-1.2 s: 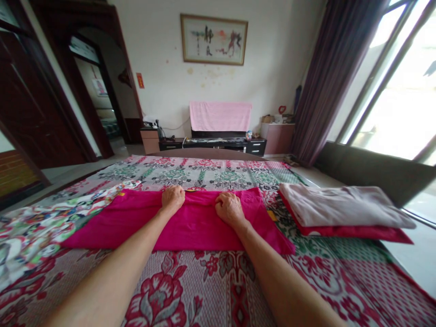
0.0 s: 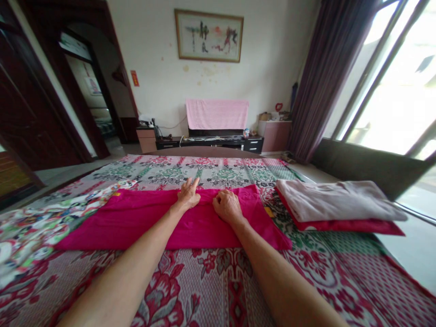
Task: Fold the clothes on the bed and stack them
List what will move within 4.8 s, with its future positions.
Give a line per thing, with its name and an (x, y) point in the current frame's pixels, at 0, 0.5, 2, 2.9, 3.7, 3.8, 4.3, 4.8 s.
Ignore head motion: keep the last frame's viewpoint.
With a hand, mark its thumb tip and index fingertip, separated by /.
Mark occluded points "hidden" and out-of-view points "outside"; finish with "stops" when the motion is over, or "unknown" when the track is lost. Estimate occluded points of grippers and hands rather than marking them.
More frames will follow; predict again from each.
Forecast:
magenta shirt with yellow trim: (191, 219) (191, 219) (184, 220) (199, 216) (217, 217) (218, 216) (217, 216) (214, 216)
left hand: (196, 195)/(199, 185) (195, 193)/(197, 185) (98, 208)/(97, 217) (97, 213)/(98, 218) (150, 208)/(155, 210) (146, 207)/(151, 208) (146, 216)/(147, 204) (138, 212)/(136, 207)
right hand: (217, 199)/(216, 203) (225, 197)/(223, 198) (224, 198)/(222, 194) (122, 203)/(115, 200) (169, 198)/(168, 194) (170, 199)/(169, 194) (167, 207)/(164, 197) (172, 189)/(170, 182)

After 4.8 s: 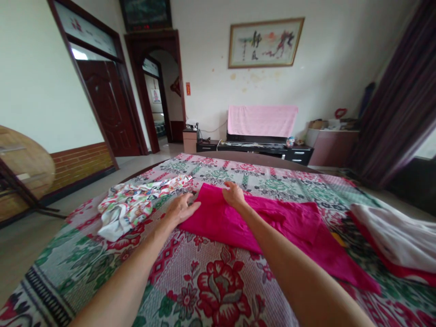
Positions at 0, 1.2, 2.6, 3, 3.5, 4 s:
magenta shirt with yellow trim: (266, 226) (265, 227) (270, 228) stops
left hand: (198, 205)/(194, 200) (206, 226)/(207, 226) (207, 233)/(209, 229) (208, 221)/(210, 224) (205, 220)/(201, 205) (208, 224)/(200, 205)
right hand: (225, 190)/(222, 184) (225, 193)/(224, 197) (234, 207)/(226, 207) (223, 225)/(216, 217) (229, 210)/(216, 202) (212, 201)/(212, 192)

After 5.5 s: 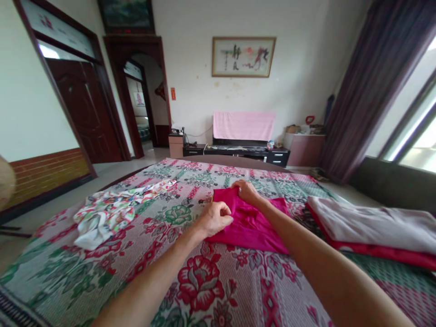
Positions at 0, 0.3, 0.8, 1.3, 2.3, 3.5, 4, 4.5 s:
magenta shirt with yellow trim: (249, 223) (254, 224) (252, 223) (252, 226) (255, 222) (257, 219) (249, 221) (234, 220)
left hand: (229, 219)/(230, 217) (238, 227)/(241, 227) (227, 211)/(229, 210) (224, 228)/(221, 213) (224, 228)/(221, 213) (214, 222)/(211, 225) (202, 213)/(198, 207) (190, 210)/(183, 203)
right hand: (237, 190)/(230, 190) (244, 200)/(236, 199) (247, 196)/(238, 191) (235, 205)/(232, 199) (242, 250)/(235, 239) (252, 241)/(246, 243) (233, 239)/(229, 239) (217, 230)/(214, 227)

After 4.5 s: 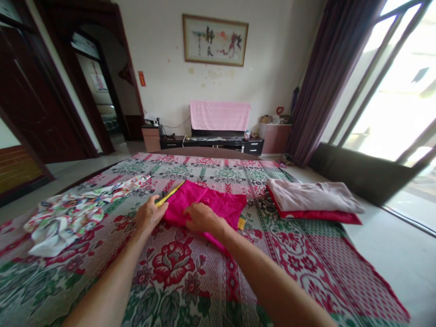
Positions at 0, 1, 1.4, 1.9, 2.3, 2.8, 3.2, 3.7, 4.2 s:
magenta shirt with yellow trim: (207, 206) (206, 214) (205, 215) (206, 208) (208, 203) (208, 203) (206, 203) (194, 220) (195, 223)
left hand: (165, 202)/(158, 197) (163, 207)/(166, 200) (163, 209)/(166, 198) (167, 196)/(172, 191) (175, 198)/(176, 197) (195, 211)/(193, 215) (186, 209)/(185, 205) (167, 221)/(171, 219) (184, 215)/(187, 213)
right hand: (190, 217)/(188, 215) (235, 194)/(232, 189) (206, 188)/(210, 191) (208, 180)/(208, 180) (229, 185)/(230, 187) (237, 196)/(237, 199) (236, 197)/(236, 202) (230, 226)/(234, 230) (211, 215)/(208, 218)

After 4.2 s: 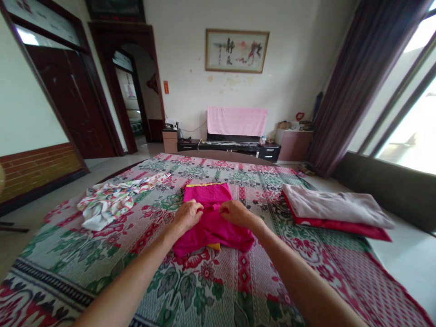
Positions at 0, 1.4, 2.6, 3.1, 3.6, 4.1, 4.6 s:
left hand: (200, 211)/(203, 210) (202, 214)/(206, 214) (202, 216)/(211, 211) (202, 217)/(210, 211) stops
right hand: (226, 214)/(223, 216) (211, 205)/(208, 206) (214, 200)/(212, 203) (214, 200)/(212, 202) (216, 212)/(210, 215) (213, 228)/(213, 233) (215, 231)/(218, 236)

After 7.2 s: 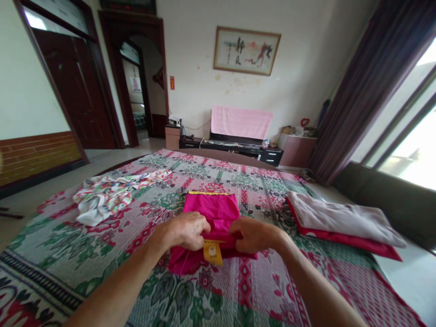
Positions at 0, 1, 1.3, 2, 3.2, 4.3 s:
magenta shirt with yellow trim: (213, 227) (211, 208) stops
left hand: (196, 238)/(200, 242) (184, 197)/(191, 188) (185, 198)/(192, 196) (190, 192)/(192, 193) (190, 200)/(185, 207) unknown
right hand: (239, 244)/(238, 246) (234, 200)/(226, 193) (232, 200)/(226, 198) (233, 192)/(232, 192) (232, 202)/(234, 208) (233, 204)/(234, 206)

